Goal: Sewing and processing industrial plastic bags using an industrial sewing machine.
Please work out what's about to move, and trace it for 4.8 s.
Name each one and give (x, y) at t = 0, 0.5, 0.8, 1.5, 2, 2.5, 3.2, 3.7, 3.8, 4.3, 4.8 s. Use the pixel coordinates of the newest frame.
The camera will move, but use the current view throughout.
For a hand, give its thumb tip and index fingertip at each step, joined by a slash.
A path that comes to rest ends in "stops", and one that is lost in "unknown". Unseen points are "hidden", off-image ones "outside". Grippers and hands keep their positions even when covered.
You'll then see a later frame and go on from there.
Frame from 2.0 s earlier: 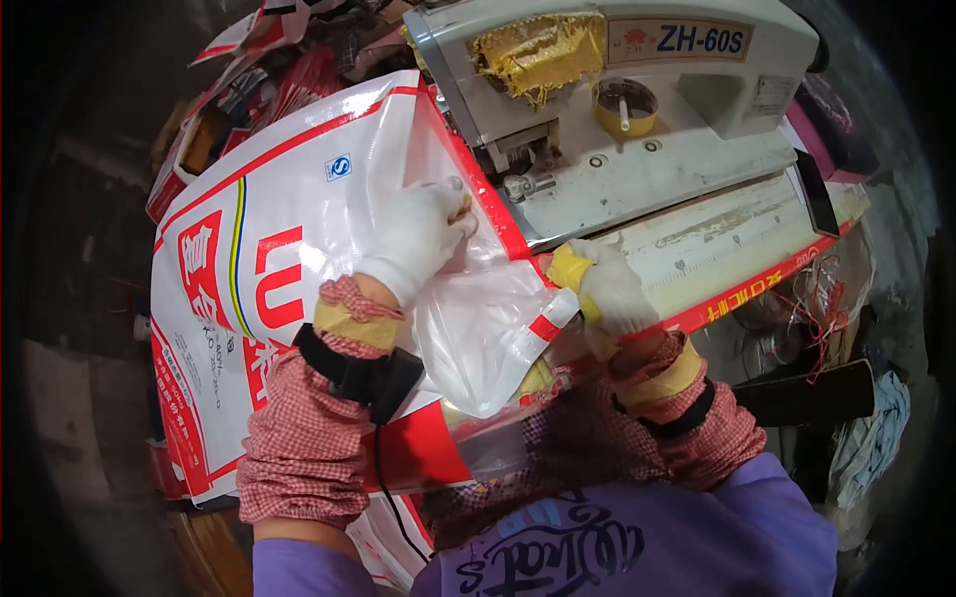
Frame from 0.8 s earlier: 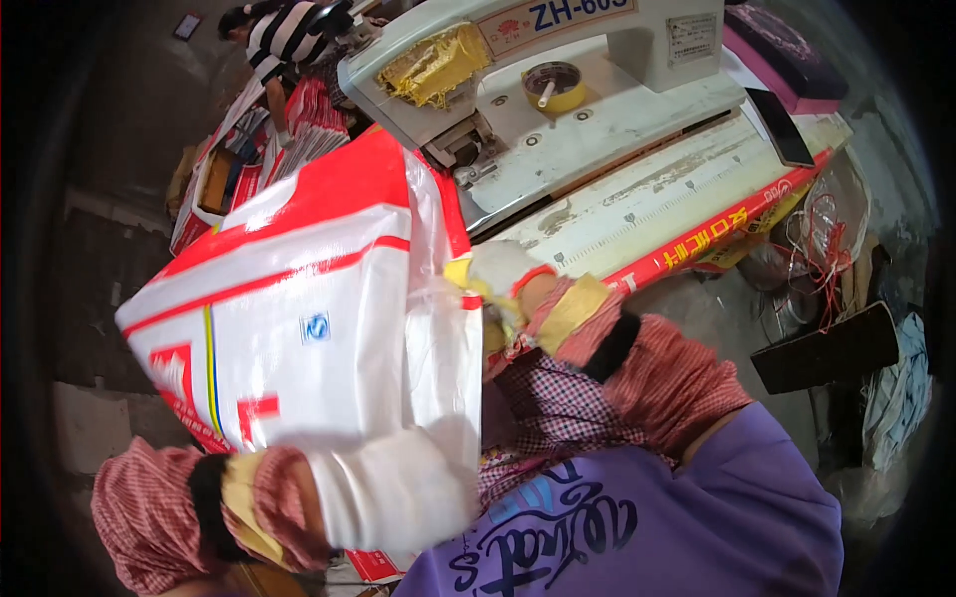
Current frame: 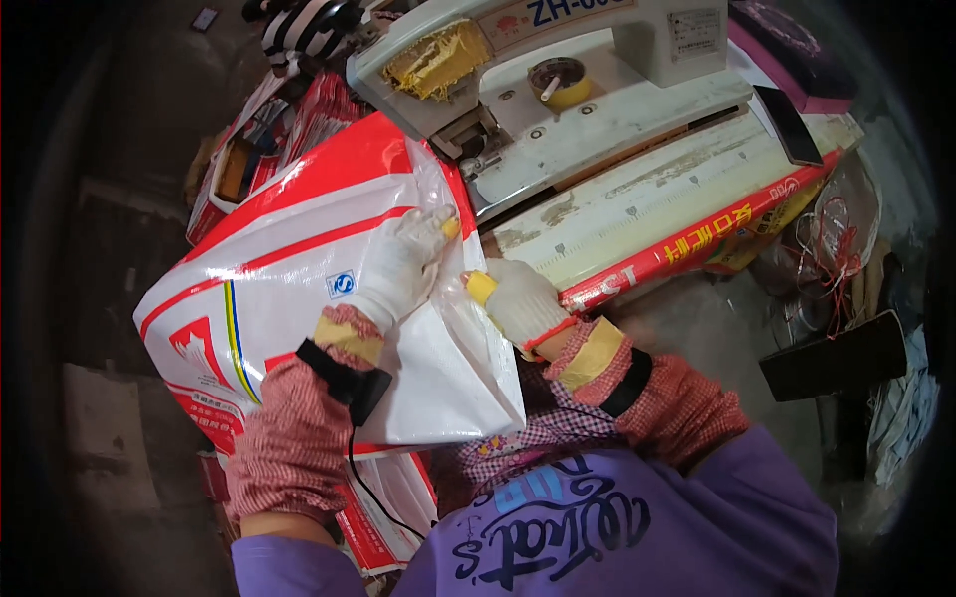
white and red LUXI woven bag: (299, 306) (296, 314) (297, 321) (308, 318) (310, 323) (311, 324) (315, 321) (316, 314) (314, 306) (304, 304) (298, 317)
left hand: (438, 250)/(456, 224) (445, 245)/(462, 230) (453, 260)/(471, 242) (498, 310)/(477, 297) (498, 315)/(480, 298) (496, 312)/(481, 293) (499, 312)/(479, 295) (474, 260)/(483, 235) (465, 254)/(476, 226) (451, 220)/(448, 169) (464, 246)/(454, 185)
right hand: (468, 276)/(476, 276) (491, 275)/(497, 281) (491, 280)/(500, 294) (493, 260)/(507, 237) (504, 248)/(518, 241) (499, 250)/(518, 236) (515, 234)/(525, 230) (506, 263)/(509, 254) (496, 265)/(495, 261) (469, 265)/(486, 260) (467, 266)/(480, 261)

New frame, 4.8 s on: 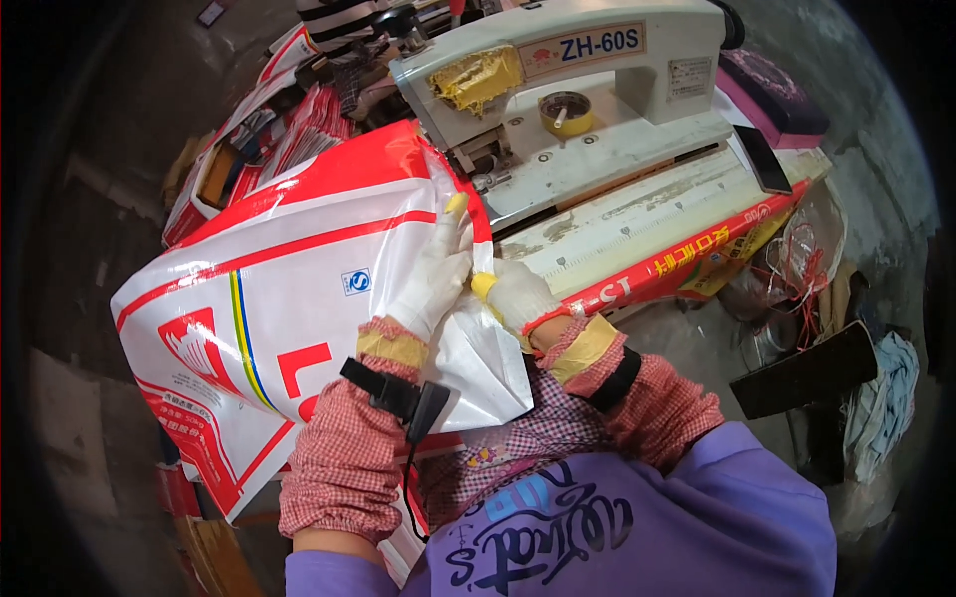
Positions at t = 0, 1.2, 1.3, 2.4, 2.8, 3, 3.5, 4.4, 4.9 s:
white and red LUXI woven bag: (299, 313) (311, 265) (309, 258) (229, 295) (257, 313) (286, 337) (324, 383) (295, 421) (304, 414)
left hand: (474, 256)/(466, 199) (492, 339)/(489, 334) (486, 319)/(483, 314) (144, 402)/(113, 373) (254, 403)/(252, 392) (243, 415)/(241, 411) (234, 468)/(235, 466) (302, 463)/(311, 455) (316, 544)/(322, 525)
right hand: (475, 276)/(483, 274) (479, 245)/(496, 245) (478, 248)/(495, 246) (376, 240)/(372, 234) (459, 322)/(443, 306) (416, 430)/(401, 425) (428, 503)/(421, 496) (375, 517)/(403, 523) (415, 293)/(405, 324)

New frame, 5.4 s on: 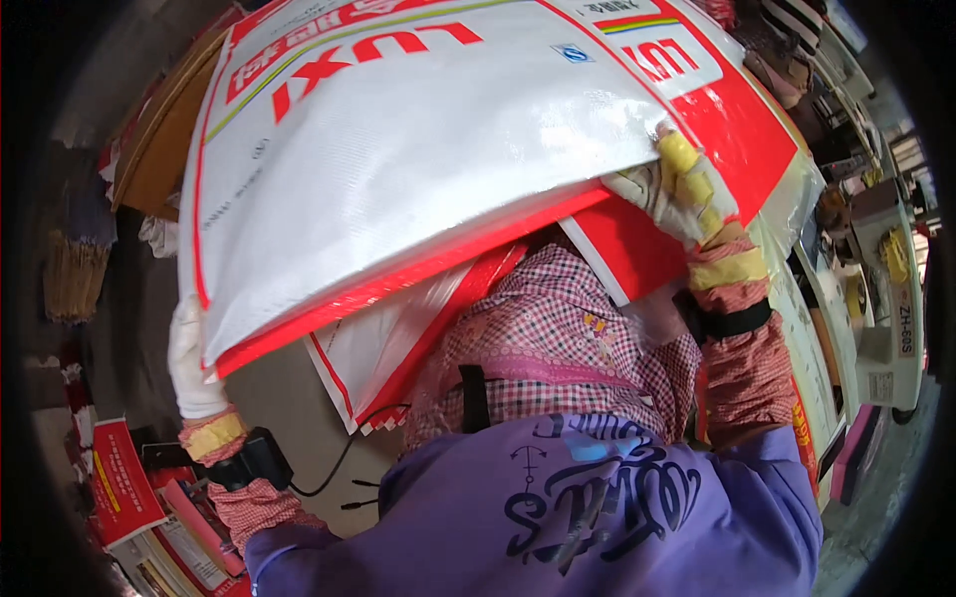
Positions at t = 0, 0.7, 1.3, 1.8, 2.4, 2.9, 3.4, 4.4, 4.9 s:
white and red LUXI woven bag: (403, 119) (470, 54) (470, 32) (417, 60) (264, 106) (228, 229) (345, 242) (435, 239) (435, 239)
left hand: (193, 299)/(210, 279) (333, 243)/(353, 213) (361, 262)/(378, 244) (381, 303)/(398, 291) (345, 297)/(354, 314) (260, 396)/(267, 381) (355, 403)/(363, 402) (301, 273)/(298, 265) (727, 251)/(721, 243)
right hand: (672, 133)/(639, 120) (627, 112)/(664, 85) (662, 140)/(666, 141) (680, 159)/(690, 162) (462, 95)/(454, 68) (533, 116)/(534, 104) (541, 212)/(537, 199) (587, 247)/(573, 235) (673, 298)/(684, 298)

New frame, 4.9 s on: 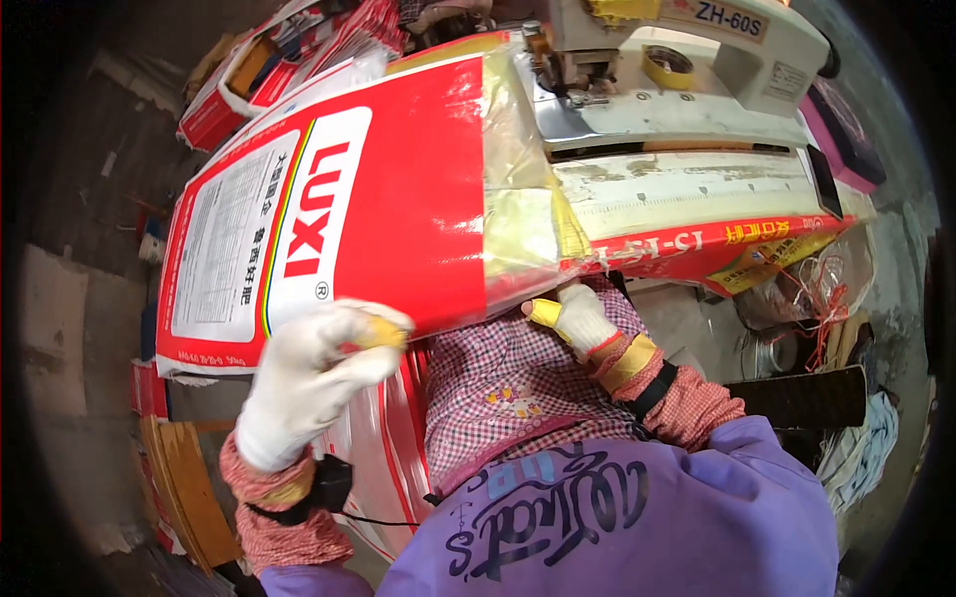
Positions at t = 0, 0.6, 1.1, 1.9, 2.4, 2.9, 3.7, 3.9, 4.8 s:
red LUXI woven bag with clear liner: (329, 216) (327, 231) (324, 236) (312, 263) (332, 282) (276, 260) (336, 246) (315, 243) (410, 305)
left hand: (390, 362)/(389, 354) (487, 299)/(481, 296) (290, 224)/(291, 238) (357, 22)/outside (438, 68)/(437, 59) outside outside outside (513, 73)/(529, 68)
right hand: (526, 304)/(544, 282) (485, 332)/(486, 324) (499, 299)/(492, 275) (388, 138)/(409, 105) (380, 200)/(371, 198) (365, 377)/(364, 372) (524, 214)/(526, 203) (504, 202)/(508, 195) (643, 299)/(632, 280)

